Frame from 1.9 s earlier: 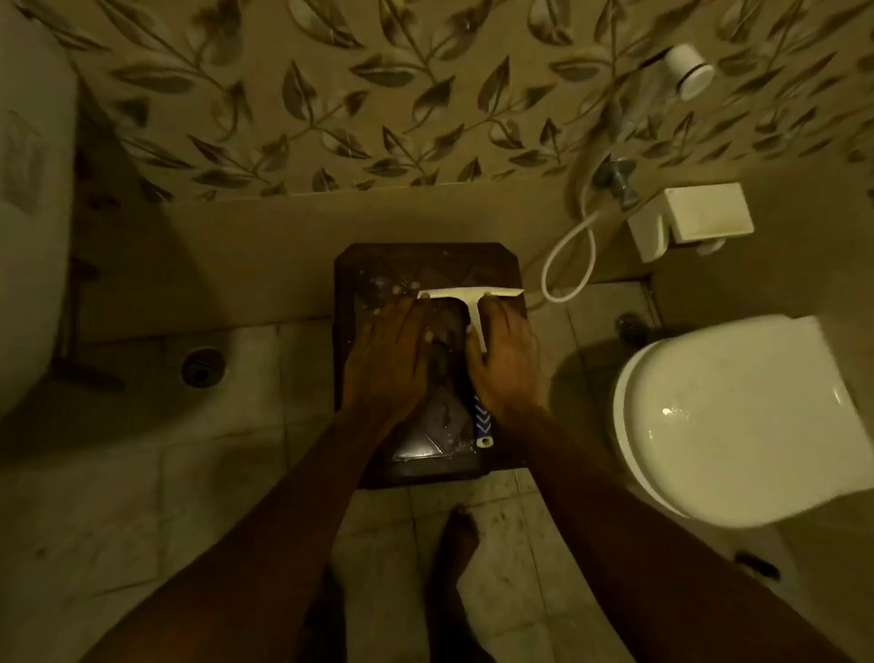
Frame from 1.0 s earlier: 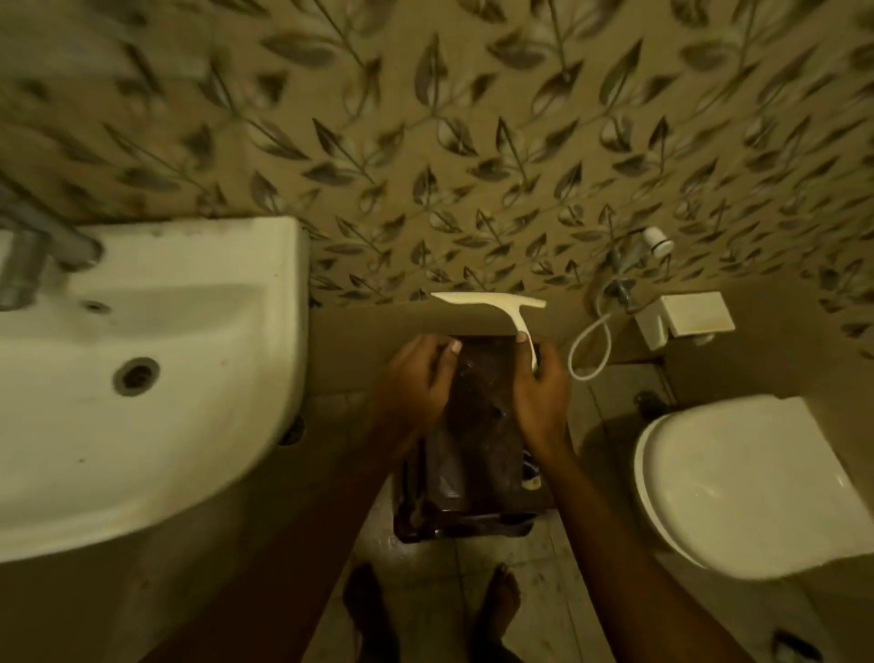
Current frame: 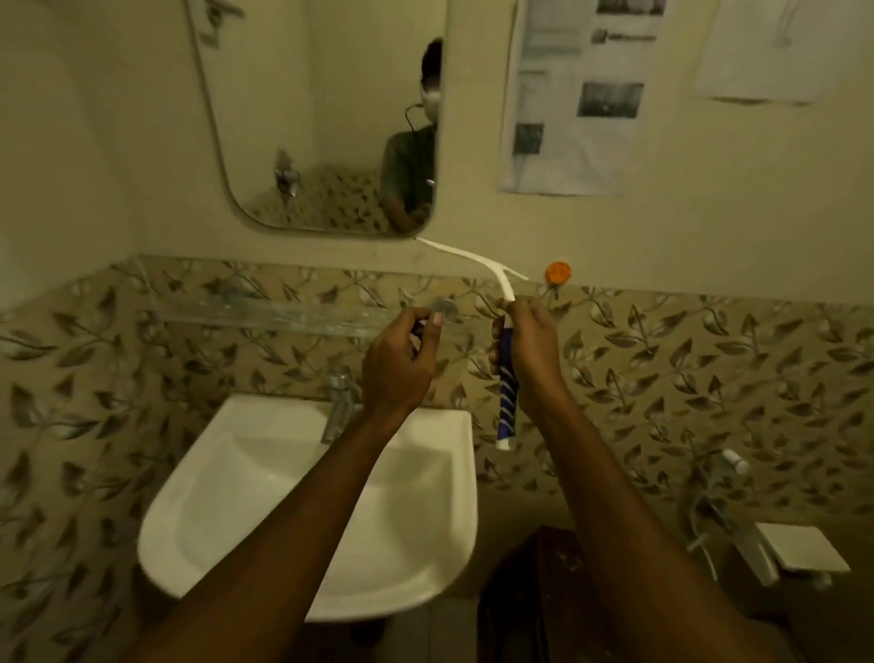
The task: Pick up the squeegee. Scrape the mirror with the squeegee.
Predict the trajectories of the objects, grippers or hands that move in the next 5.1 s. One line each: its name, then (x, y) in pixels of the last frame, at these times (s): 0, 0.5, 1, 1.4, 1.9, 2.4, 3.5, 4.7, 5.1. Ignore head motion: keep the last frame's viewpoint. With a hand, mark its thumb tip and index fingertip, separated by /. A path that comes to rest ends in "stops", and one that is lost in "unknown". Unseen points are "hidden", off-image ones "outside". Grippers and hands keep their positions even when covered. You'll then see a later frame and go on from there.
white squeegee with blue patterned handle: (507, 298) (397, 92) outside outside outside outside outside outside outside
left hand: (433, 318)/(434, 324) (292, 108)/(292, 114) (234, 4)/outside outside outside/(199, 3) outside/(204, 7) stops
right hand: (512, 304)/(499, 314) (406, 101)/(385, 138) outside outside outside outside outside outside outside

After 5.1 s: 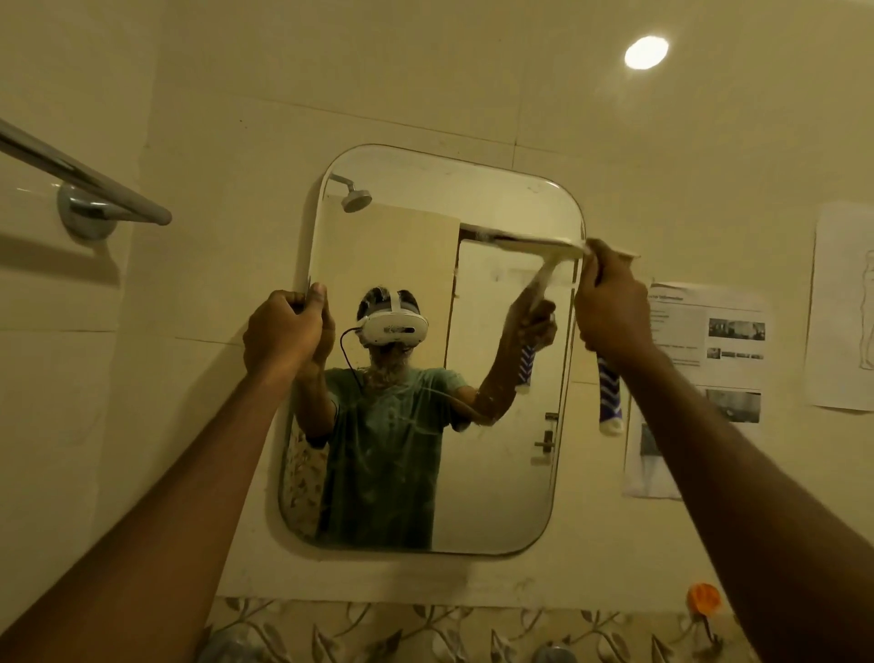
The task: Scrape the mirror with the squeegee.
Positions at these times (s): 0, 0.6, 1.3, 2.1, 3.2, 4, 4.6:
white squeegee with blue patterned handle: (597, 278) (588, 327) (572, 388) (555, 486) (558, 509) (547, 565) (549, 592)
left hand: (317, 283)/(305, 303) (303, 290)/(308, 314) (298, 301)/(302, 322) (302, 313)/(306, 339) (304, 344)/(297, 354) (300, 376)/(292, 363) (299, 389)/(287, 375)
right hand: (588, 253)/(584, 237) (580, 315)/(583, 290) (569, 391)/(576, 357) (546, 498)/(559, 457) (551, 520)/(561, 478) (542, 576)/(552, 535) (546, 604)/(555, 562)

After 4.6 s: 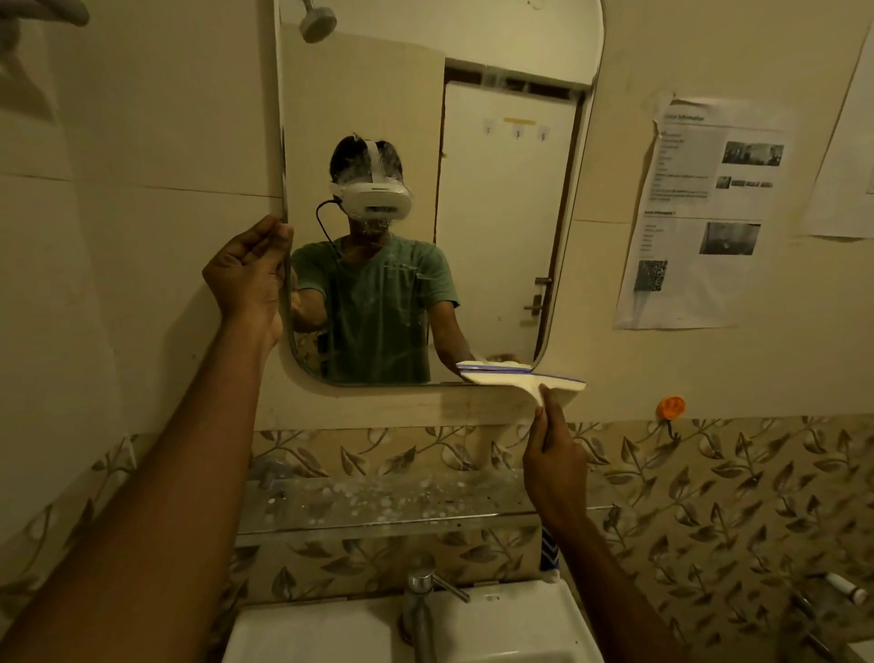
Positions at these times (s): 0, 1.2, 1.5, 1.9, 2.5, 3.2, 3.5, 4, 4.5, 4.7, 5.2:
white squeegee with blue patterned handle: (544, 406) (558, 347) (556, 245) (571, 81) (550, 38) (542, 82) (554, 51) (541, 132) (533, 176) (537, 143) (524, 175)
left hand: (291, 238)/(276, 224) (274, 170)/(272, 179) (282, 72)/(281, 80) (287, 47)/(281, 55) (284, 42)/(282, 68) (285, 40)/(278, 67) (282, 51)/(279, 76) (282, 75)/(280, 99) (281, 94)/(281, 118) (281, 103)/(279, 125) (281, 139)/(282, 160)
right hand: (541, 414)/(550, 384) (555, 341)/(555, 316) (556, 232)/(554, 214) (573, 51)/(579, 32) (546, 16)/outside (539, 68)/(537, 43) (551, 18)/outside (537, 109)/(537, 86) (527, 162)/(532, 135) (530, 127)/(535, 98) (520, 163)/(527, 137)

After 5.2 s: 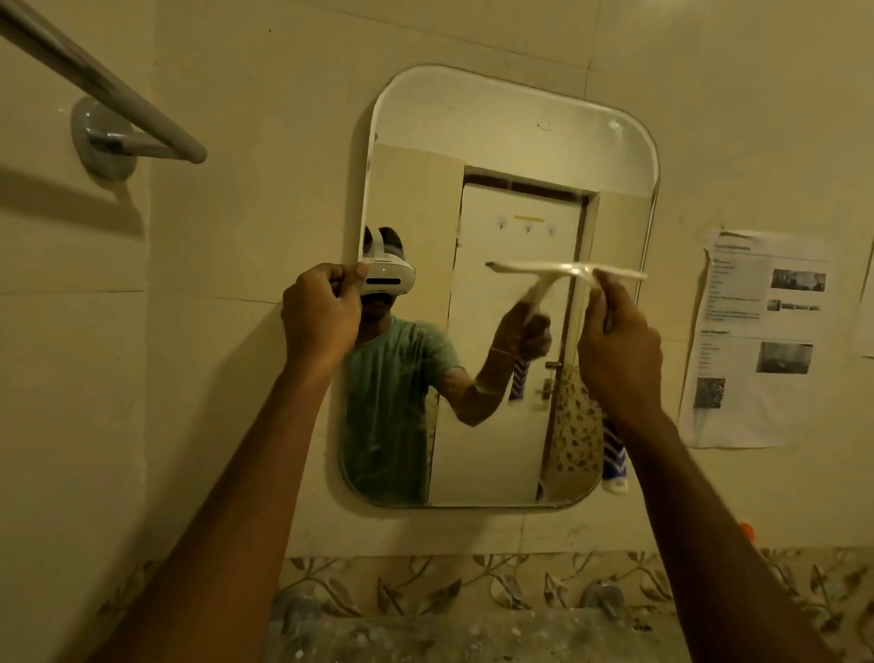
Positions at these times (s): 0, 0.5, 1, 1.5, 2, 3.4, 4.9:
white squeegee with blue patterned handle: (598, 302) (578, 402) (571, 435) (570, 439) (569, 445) (546, 571) (538, 123)
left hand: (360, 259)/(353, 275) (360, 283)/(351, 300) (360, 322)/(343, 343) (358, 366)/(347, 391) (357, 368)/(345, 391) (352, 407)/(338, 439) (363, 194)/(360, 198)
right hand: (598, 293)/(599, 267) (572, 397)/(579, 362) (565, 444)/(578, 405) (566, 451)/(579, 411) (568, 448)/(580, 413) (545, 580)/(556, 537) (533, 94)/(541, 63)

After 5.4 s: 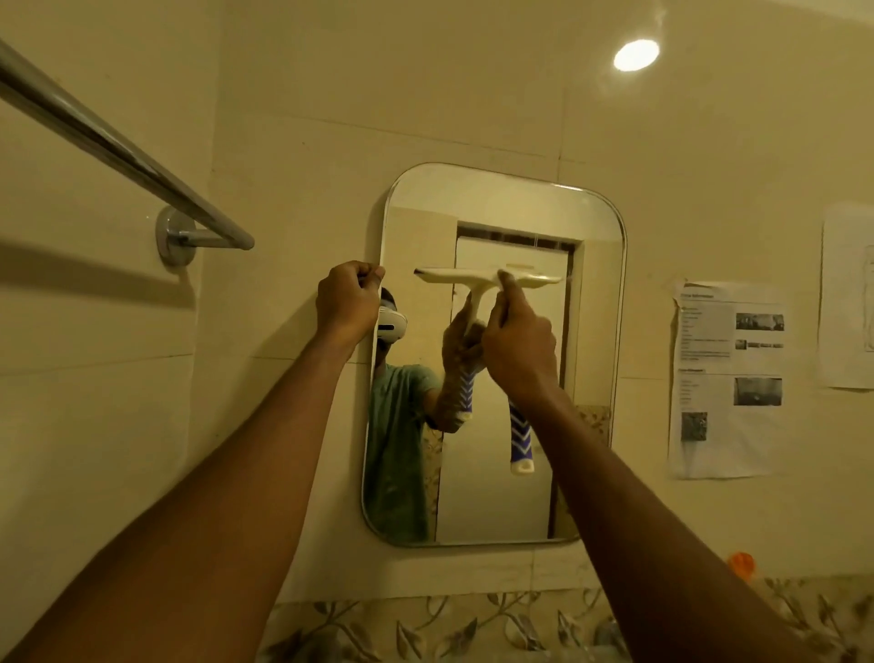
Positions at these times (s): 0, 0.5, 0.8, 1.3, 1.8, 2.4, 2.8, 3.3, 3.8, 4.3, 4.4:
white squeegee with blue patterned handle: (507, 306) (528, 217) (518, 307) (512, 335) (509, 343) (506, 375) (495, 456) (488, 511) (489, 509) (493, 500) (488, 521)
left hand: (378, 265)/(374, 268) (377, 266)/(372, 268) (378, 266)/(373, 269) (378, 265)/(374, 270) (379, 293)/(374, 296) (387, 325)/(374, 328) (380, 355)/(378, 376) (373, 393)/(373, 412) (366, 433)/(366, 461) (367, 442)/(364, 462) (366, 442)/(365, 462)
right hand: (495, 297)/(504, 266) (521, 203)/(524, 176) (505, 295)/(513, 266) (502, 328)/(509, 297) (500, 333)/(508, 304) (499, 362)/(504, 333) (487, 448)/(494, 415) (483, 522)/(494, 475) (483, 517)/(494, 477) (490, 502)/(501, 464) (486, 529)/(498, 488)

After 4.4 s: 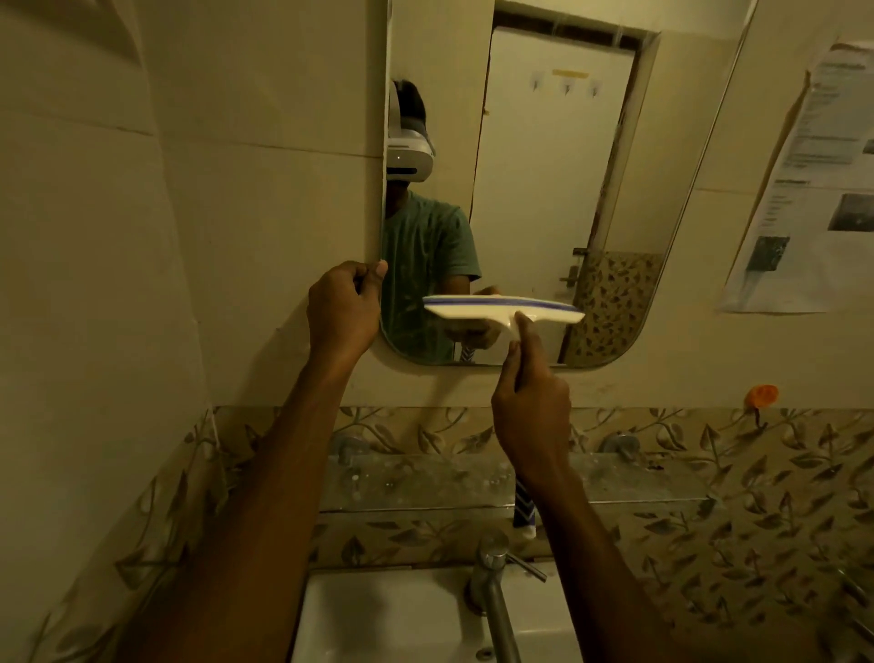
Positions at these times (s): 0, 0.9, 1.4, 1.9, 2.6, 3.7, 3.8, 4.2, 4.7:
white squeegee with blue patterned handle: (516, 340) (507, 407) (551, 163) outside (514, 53) (456, 280) (463, 254) (465, 313) (471, 301)
left hand: (381, 254)/(381, 279) (386, 250)/(384, 275) outside outside outside (390, 4)/(393, 1) (389, 9)/(390, 5) (387, 28)/(386, 17) (393, 72)/(380, 40)
right hand: (514, 347)/(530, 308) (503, 412)/(515, 374) (546, 153)/(563, 111) outside (505, 16)/outside (439, 290)/(462, 239) (449, 255)/(468, 208) (451, 328)/(473, 280) (460, 313)/(482, 268)

